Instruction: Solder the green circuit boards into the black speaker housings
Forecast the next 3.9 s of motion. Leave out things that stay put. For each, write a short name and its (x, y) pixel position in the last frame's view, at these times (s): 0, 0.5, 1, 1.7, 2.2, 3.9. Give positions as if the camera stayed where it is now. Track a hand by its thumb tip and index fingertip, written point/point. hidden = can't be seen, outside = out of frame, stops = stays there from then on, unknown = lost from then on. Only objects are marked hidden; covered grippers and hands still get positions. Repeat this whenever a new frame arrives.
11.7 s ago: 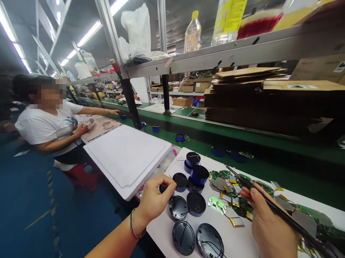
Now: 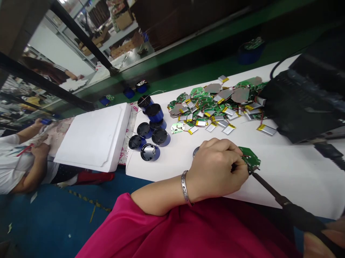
left hand: (243, 161)/(241, 169) (242, 162)/(241, 170) (244, 162)/(242, 169) (244, 163)/(242, 169) (245, 162)/(243, 168) (247, 170)/(247, 174)

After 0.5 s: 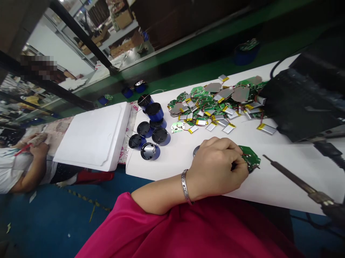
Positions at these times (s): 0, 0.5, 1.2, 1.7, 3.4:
left hand: (243, 161)/(241, 168) (244, 161)/(242, 168) (244, 161)/(243, 167) (245, 161)/(243, 167) (247, 169)/(248, 172)

